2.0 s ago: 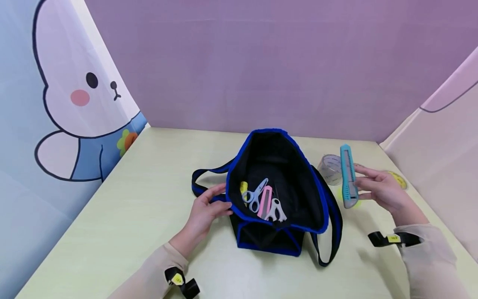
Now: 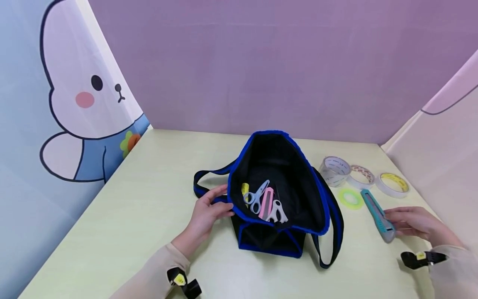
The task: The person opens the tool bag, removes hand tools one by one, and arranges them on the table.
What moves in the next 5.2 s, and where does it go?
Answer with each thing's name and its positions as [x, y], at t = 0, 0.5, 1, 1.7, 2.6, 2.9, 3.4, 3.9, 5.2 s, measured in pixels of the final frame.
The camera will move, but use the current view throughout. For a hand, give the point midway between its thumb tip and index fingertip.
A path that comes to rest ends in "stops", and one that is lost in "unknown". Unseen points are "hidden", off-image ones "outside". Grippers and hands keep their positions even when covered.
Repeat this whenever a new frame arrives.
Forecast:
pink utility knife: [266, 205] [266, 205] [266, 205] [266, 205] [266, 205] [266, 205] [266, 205] [266, 206] [261, 195]

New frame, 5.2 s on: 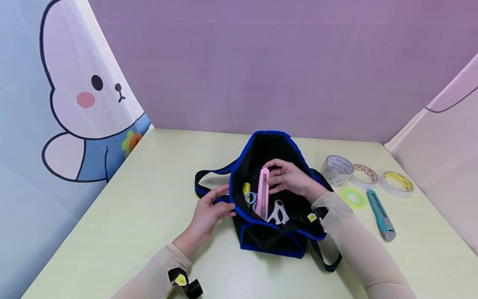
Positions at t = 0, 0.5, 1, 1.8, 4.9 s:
pink utility knife: [263, 195] [269, 186] [282, 179] [324, 170] hidden
right hand: [264, 175] [270, 163] [285, 155] [328, 143] unknown

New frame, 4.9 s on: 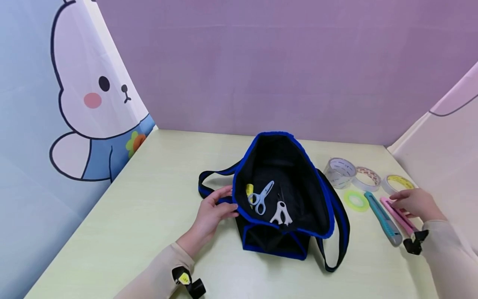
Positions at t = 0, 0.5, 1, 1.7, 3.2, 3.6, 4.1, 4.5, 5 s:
large white scissors: [282, 208] [282, 208] [282, 208] [282, 208] [281, 210] [280, 210] [280, 209] [275, 204] [275, 201]

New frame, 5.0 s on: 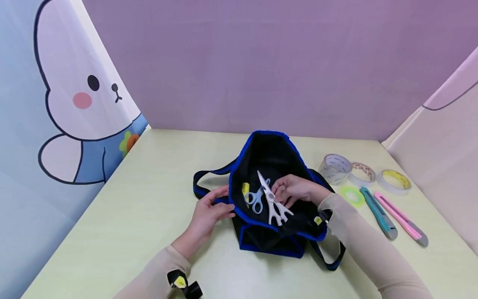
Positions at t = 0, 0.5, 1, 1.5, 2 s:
large white scissors: [272, 200] [273, 195] [277, 184] [283, 176] [303, 173]
right hand: [273, 199] [273, 191] [277, 180] [285, 171] [304, 167]

